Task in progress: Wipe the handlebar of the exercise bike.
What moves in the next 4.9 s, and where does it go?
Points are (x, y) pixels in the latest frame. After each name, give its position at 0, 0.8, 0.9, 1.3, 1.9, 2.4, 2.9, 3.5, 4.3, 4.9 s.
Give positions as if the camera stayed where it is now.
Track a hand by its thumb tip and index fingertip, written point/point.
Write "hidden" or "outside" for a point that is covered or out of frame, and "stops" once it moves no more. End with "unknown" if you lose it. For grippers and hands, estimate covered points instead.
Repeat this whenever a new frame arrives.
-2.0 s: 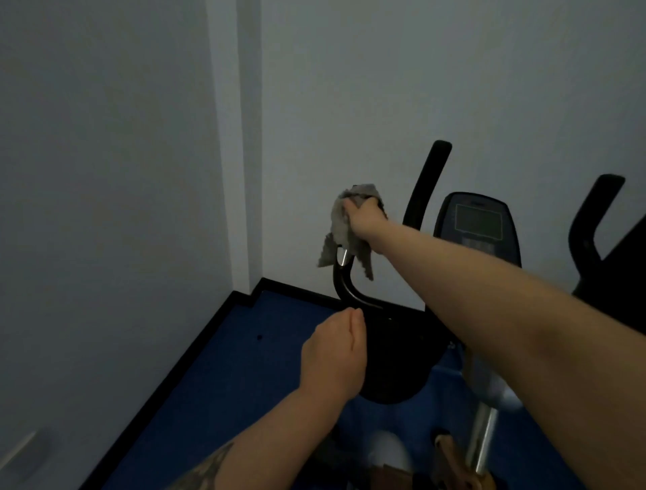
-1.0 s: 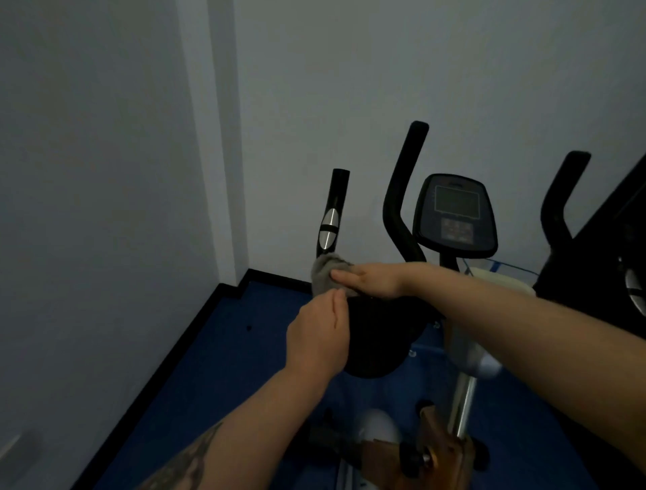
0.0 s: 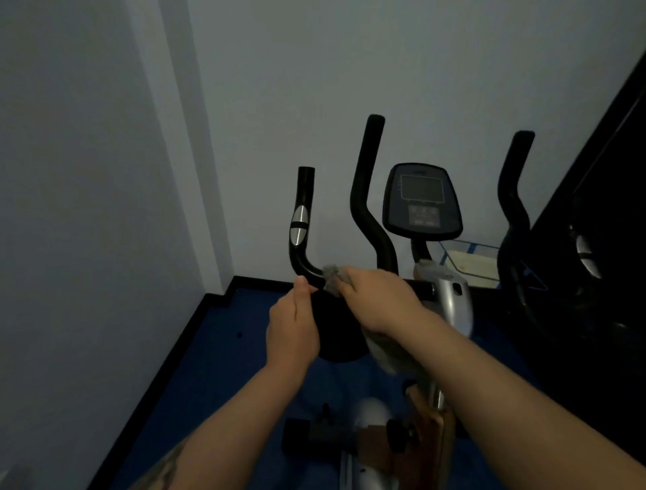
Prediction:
grey cleaning cloth: (361, 311) (344, 289) (336, 290) (342, 308) (355, 293) (358, 296) (338, 292) (397, 291) (385, 262) (416, 336)
left hand: (300, 274)/(328, 296) (299, 285)/(323, 303) (299, 285)/(315, 314) (301, 288)/(311, 315) (302, 285)/(317, 314) (298, 298)/(320, 309) (304, 280)/(321, 296) (342, 270)/(334, 300) (334, 271)/(328, 299) (334, 268)/(325, 301)
right hand: (341, 274)/(346, 284) (358, 282)/(356, 280) (344, 289)/(342, 278) (344, 330)/(340, 317) (347, 349)/(329, 301) (334, 355)/(322, 309) (330, 319)/(317, 285) (416, 270)/(416, 255) (396, 259)/(399, 232) (404, 268)/(400, 271)

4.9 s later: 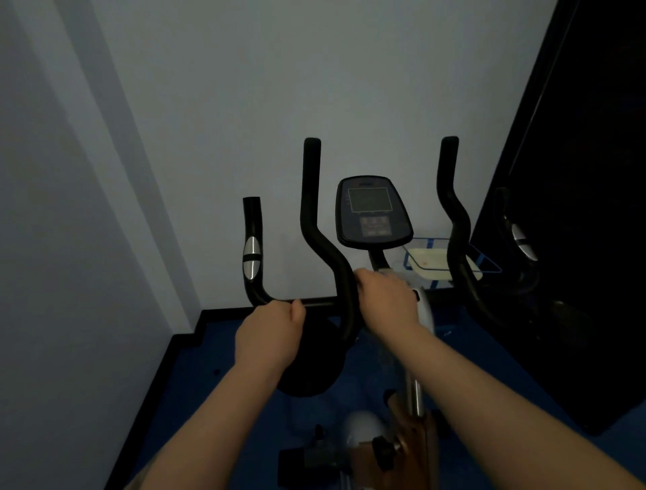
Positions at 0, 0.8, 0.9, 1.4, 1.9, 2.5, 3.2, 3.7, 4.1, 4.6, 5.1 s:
grey cleaning cloth: (386, 349) (332, 263) (339, 266) (343, 277) (333, 263) (326, 227) (318, 231) (260, 249) (268, 294) (267, 285) (368, 254)
left hand: (293, 297)/(289, 334) (295, 296)/(291, 335) (294, 298)/(290, 336) (294, 303)/(291, 334) (300, 278)/(287, 297) (290, 234)/(285, 244) (286, 241)/(281, 254) (248, 247)/(253, 228) (245, 244)/(253, 226) (245, 248)/(252, 228) (301, 269)/(300, 280)
right hand: (364, 283)/(360, 286) (330, 257)/(325, 243) (330, 281)/(326, 258) (332, 298)/(330, 265) (329, 272)/(333, 242) (315, 220)/(327, 208) (314, 229)/(312, 215) (251, 242)/(254, 226) (257, 296)/(269, 301) (251, 287)/(257, 295) (359, 240)/(355, 229)

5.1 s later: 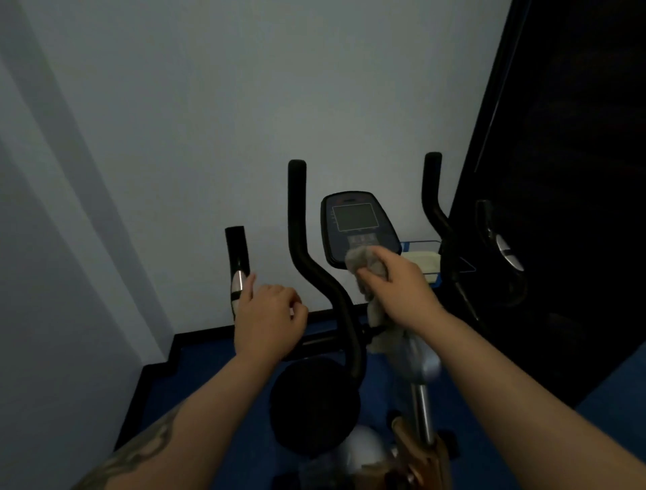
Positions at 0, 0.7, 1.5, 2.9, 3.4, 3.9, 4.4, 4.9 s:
grey cleaning cloth: (368, 283) (354, 310) (353, 313) (343, 310) (351, 325) (348, 323) (348, 326) (342, 323)
left hand: (295, 302)/(295, 313) (301, 306)/(289, 334) stops
right hand: (358, 268)/(352, 257) (352, 322)/(347, 306) (352, 312)/(347, 310) (355, 306)/(355, 297) (345, 286)/(346, 292) (348, 288)/(347, 304) (361, 306)/(352, 311) (349, 301)/(350, 287)

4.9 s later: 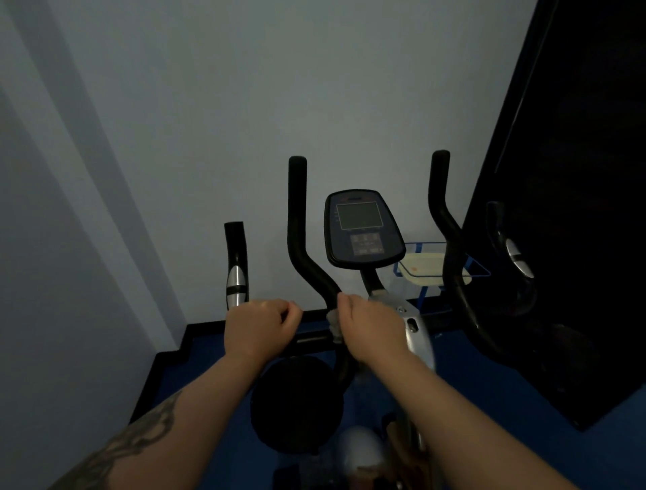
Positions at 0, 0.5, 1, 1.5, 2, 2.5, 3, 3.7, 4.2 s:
grey cleaning cloth: (335, 323) (339, 318) (347, 322) (340, 316) (390, 319) (388, 331) (386, 337) (382, 354) (393, 345)
right hand: (344, 301)/(346, 287) (347, 297)/(346, 293) (336, 321)/(344, 306) (334, 310)/(351, 289) (385, 319)/(383, 292) (364, 301)/(377, 306) (367, 289)/(375, 299) (368, 303)/(371, 319) (361, 296)/(359, 289)

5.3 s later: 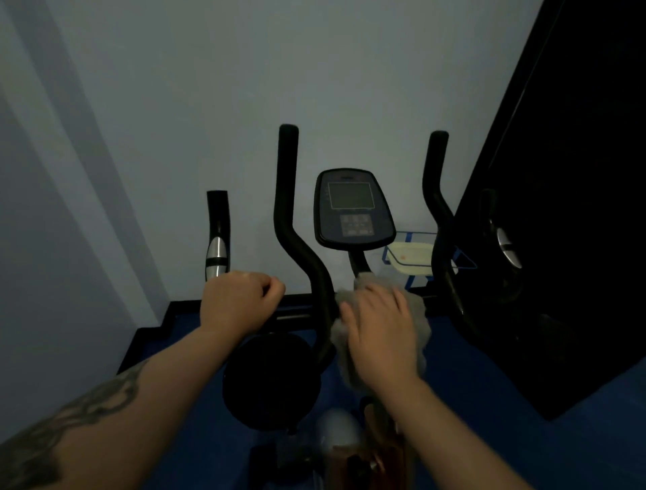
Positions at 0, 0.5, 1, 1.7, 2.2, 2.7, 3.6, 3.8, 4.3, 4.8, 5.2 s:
grey cleaning cloth: (376, 321) (382, 307) (366, 310) (359, 311) (363, 304) (363, 301) (374, 300) (392, 305) (312, 286) (266, 289) (278, 309)
left hand: (270, 275)/(261, 304) (270, 285)/(262, 308) (272, 276)/(261, 306) (272, 276)/(262, 307) (271, 278)/(259, 307) (271, 277)/(262, 308) (270, 278)/(262, 304) (271, 278)/(260, 306) (257, 262)/(259, 278) (227, 260)/(237, 238) (223, 253)/(237, 237)
right hand: (346, 302)/(346, 306) (346, 307)/(349, 313) (360, 310)/(350, 293) (368, 294)/(367, 285) (376, 294)/(372, 294) (373, 291)/(373, 290) (350, 303)/(348, 306) (348, 284)/(348, 298) (311, 292)/(301, 268) (263, 284)/(256, 272) (263, 316)/(255, 304)

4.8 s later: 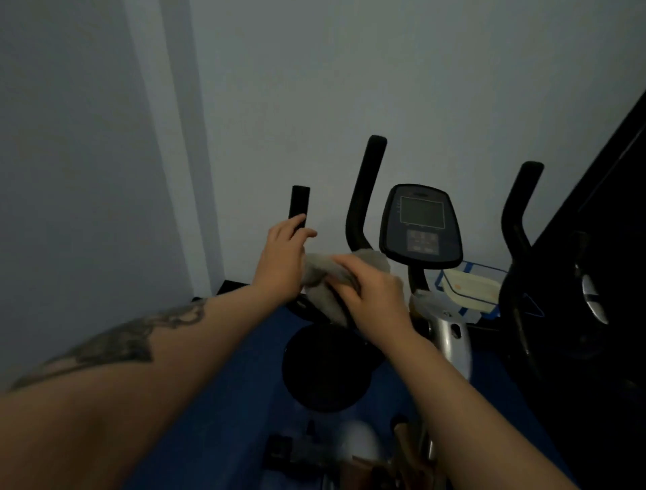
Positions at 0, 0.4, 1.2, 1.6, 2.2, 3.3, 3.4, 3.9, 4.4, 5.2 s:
grey cleaning cloth: (333, 282) (338, 303) (327, 315) (334, 317) (300, 325) (369, 266) (372, 273) (412, 269) (387, 278) (458, 321)
left hand: (298, 249)/(311, 231) (297, 242)/(311, 230) (297, 242)/(311, 233) (296, 242)/(310, 235) (296, 242)/(311, 236) (343, 273)/(337, 281) (340, 274)/(335, 281) stops
right hand: (332, 276)/(326, 264) (324, 305)/(317, 294) (319, 318)/(322, 306) (326, 320)/(332, 311) (295, 298)/(304, 310) (373, 279)/(373, 244) (375, 291)/(371, 259) (417, 271)/(419, 244) (388, 283)/(388, 258) (464, 276)/(476, 267)

